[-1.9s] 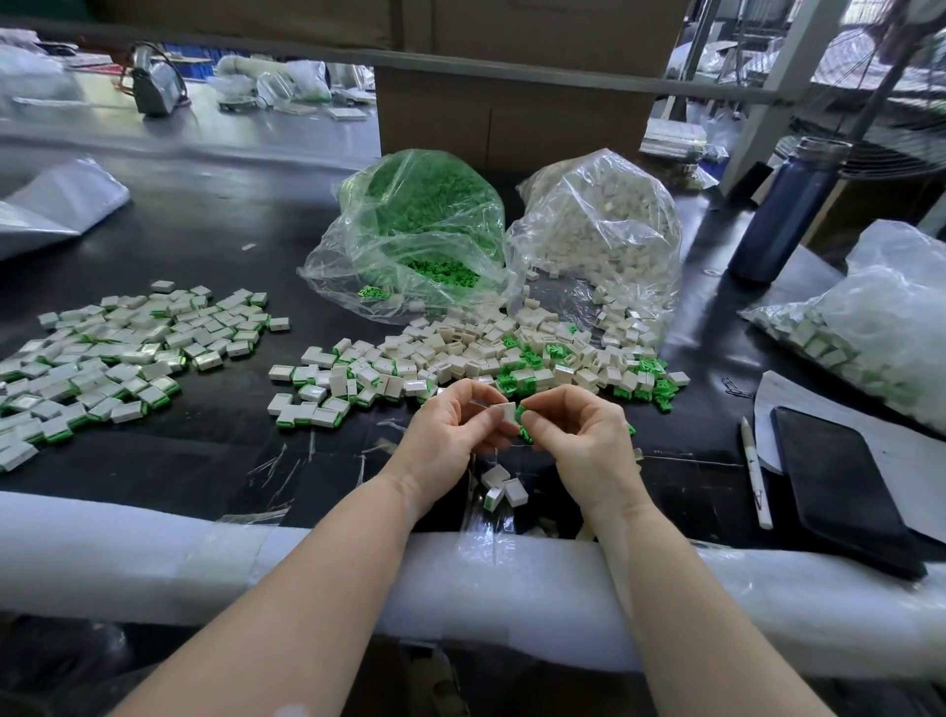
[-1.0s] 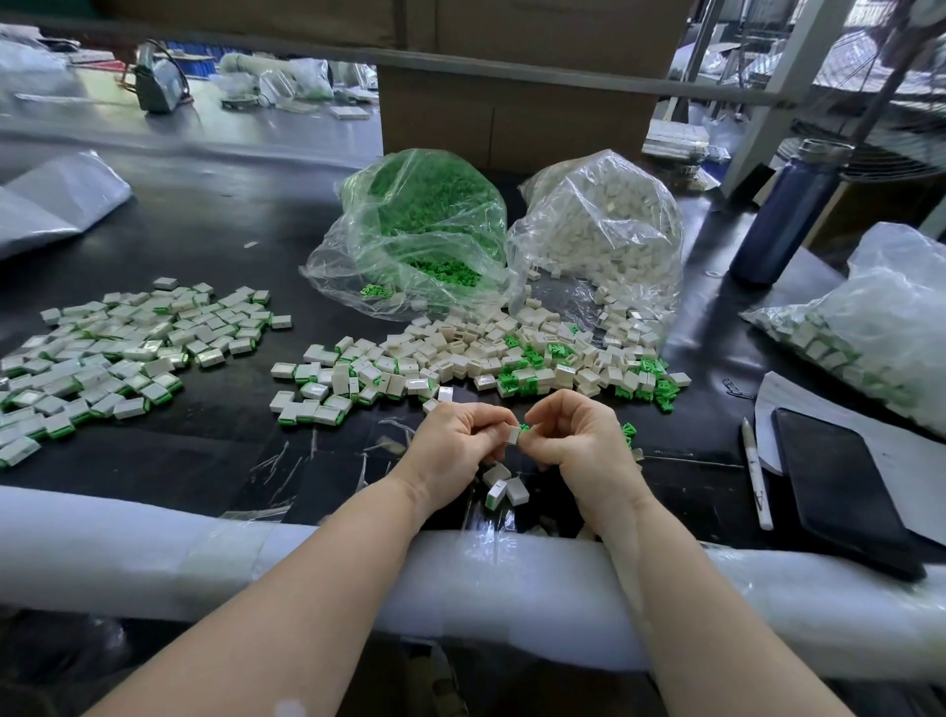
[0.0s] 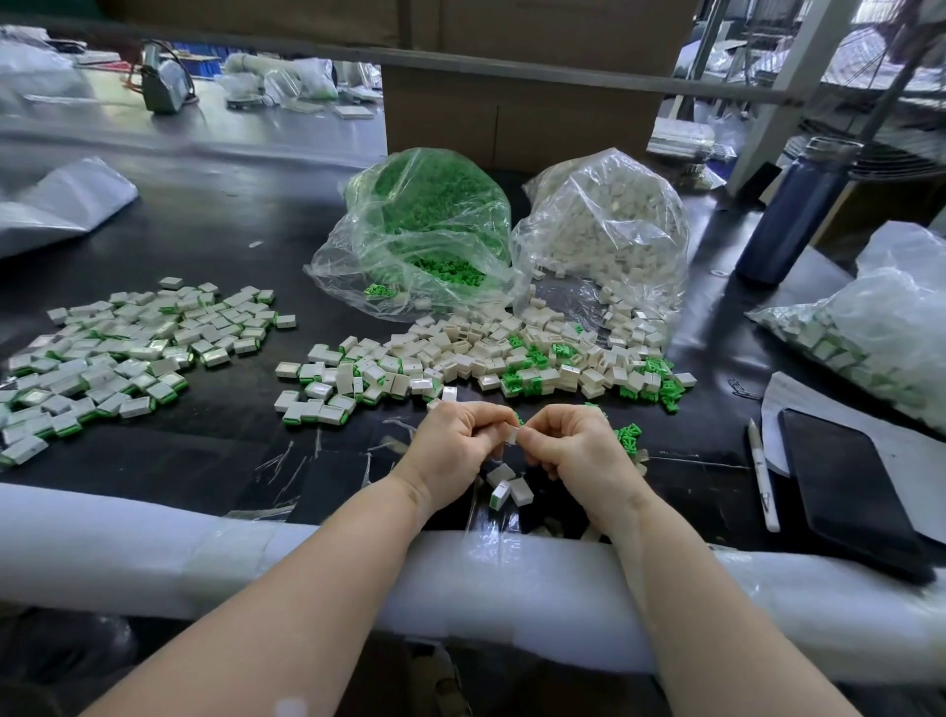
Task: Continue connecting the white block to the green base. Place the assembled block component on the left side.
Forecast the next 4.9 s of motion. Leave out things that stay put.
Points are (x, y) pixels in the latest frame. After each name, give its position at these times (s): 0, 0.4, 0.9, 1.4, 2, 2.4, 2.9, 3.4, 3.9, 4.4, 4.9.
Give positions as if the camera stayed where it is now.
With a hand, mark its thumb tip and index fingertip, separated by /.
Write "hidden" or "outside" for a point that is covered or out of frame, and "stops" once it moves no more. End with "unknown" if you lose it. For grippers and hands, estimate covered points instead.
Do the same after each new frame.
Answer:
small white plastic block: (511, 433) (514, 420) (512, 429) (511, 424) (508, 424) (507, 423) (505, 422) (504, 421) (503, 411) hidden hidden
small green plastic base: (520, 426) (527, 428) (515, 419) (517, 421) (511, 421) (510, 420) (509, 419) (508, 418) (508, 408) hidden hidden
left hand: (508, 424)/(526, 426) (522, 432)/(531, 397) (514, 429)/(524, 428) (515, 427)/(525, 421) (522, 426)/(530, 417) (523, 439)/(536, 428) (526, 442)/(542, 429) (524, 421)/(523, 413) (510, 412)/(515, 403) (452, 399)/(430, 362) (510, 408)/(491, 356)
right hand: (512, 429)/(517, 447) (525, 415)/(531, 415) (519, 421)/(518, 434) (510, 422)/(520, 430) (515, 406)/(499, 415) (512, 417)/(497, 425) (515, 420)/(503, 432) (519, 412)/(518, 409) (530, 403)/(532, 410) (580, 397)/(579, 405) (559, 411)/(550, 407)

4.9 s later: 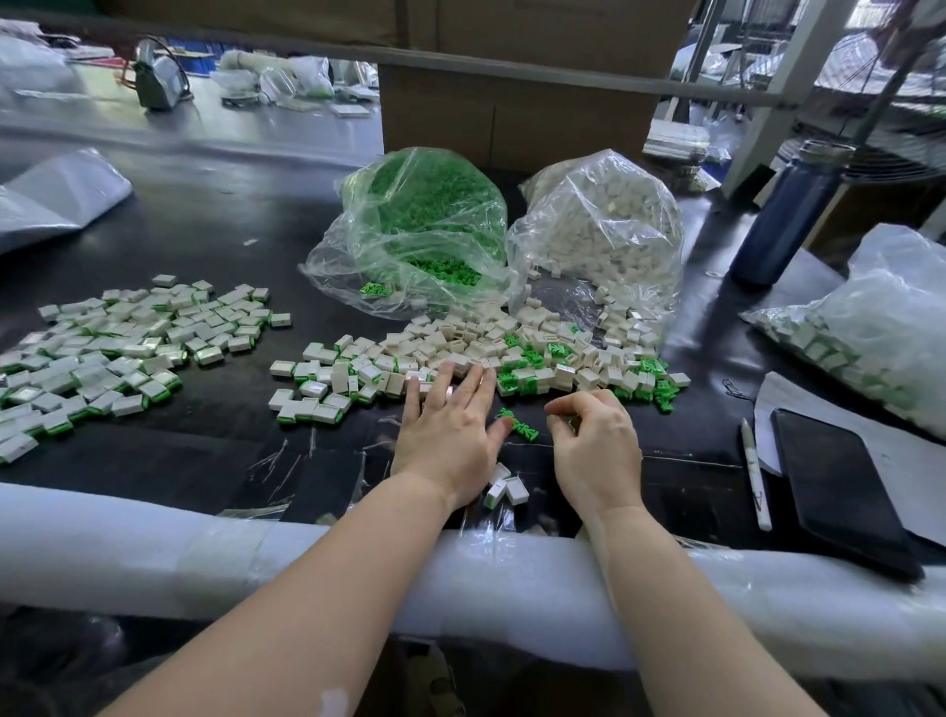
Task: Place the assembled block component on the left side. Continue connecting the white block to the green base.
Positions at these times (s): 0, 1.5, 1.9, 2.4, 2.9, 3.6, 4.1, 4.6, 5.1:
small green plastic base: hidden (525, 406) (522, 407) (523, 410) (520, 421) (518, 423) (510, 422) stops
left hand: (505, 407)/(487, 356) (512, 421)/(512, 401) (503, 404)/(507, 392) (506, 410)/(508, 401) (506, 419)/(523, 416) (511, 422)/(526, 404) (504, 413)/(512, 415) (512, 419)/(514, 410) (515, 423)/(520, 434)
right hand: (554, 410)/(546, 406) (529, 407)/(527, 402) (523, 407)/(523, 403) (521, 408)/(524, 406) (519, 422)/(523, 412) (519, 408)/(519, 412) (508, 421)/(510, 436) (519, 413)/(516, 409) (509, 420)/(511, 436)

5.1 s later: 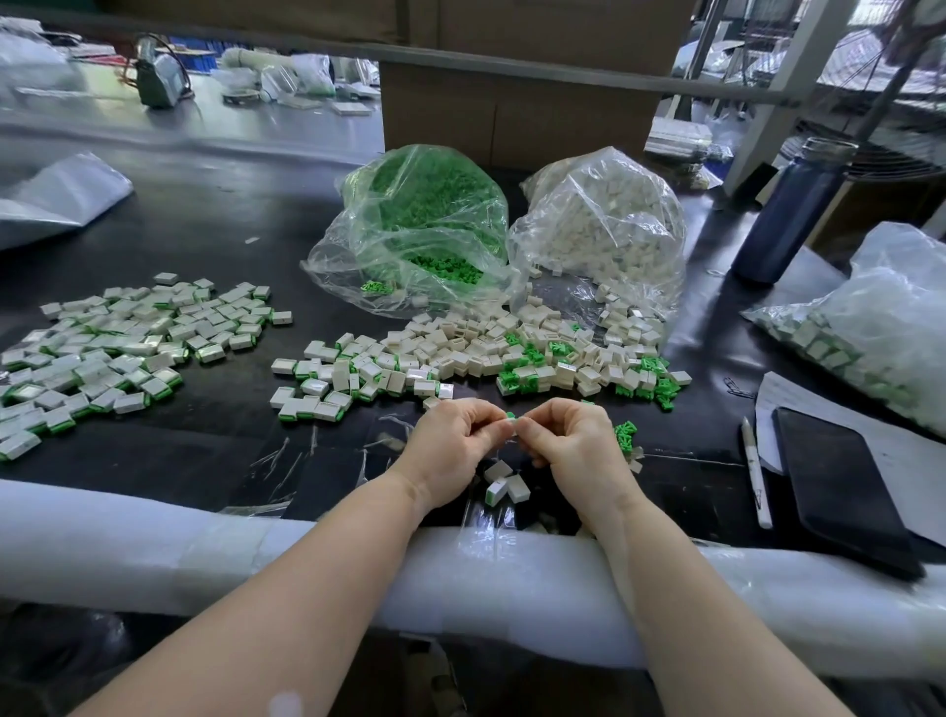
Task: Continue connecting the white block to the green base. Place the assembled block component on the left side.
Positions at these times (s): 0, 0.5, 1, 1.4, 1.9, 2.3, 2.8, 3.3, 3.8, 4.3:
left hand: (516, 421)/(521, 432) (511, 421)/(519, 419) (511, 417)/(519, 411) (516, 430)/(534, 424) (518, 437)/(534, 429) (521, 436)/(536, 427) (519, 417)/(524, 412) (518, 417)/(519, 413) (513, 411)/(515, 403) (449, 395)/(445, 370)
right hand: (510, 419)/(512, 434) (508, 418)/(513, 424) (510, 402)/(498, 406) (509, 412)/(492, 420) (512, 417)/(497, 425) (512, 416)/(497, 426) (524, 395)/(509, 402) (516, 411)/(518, 417) (522, 406)/(522, 410) (554, 397)/(554, 405)

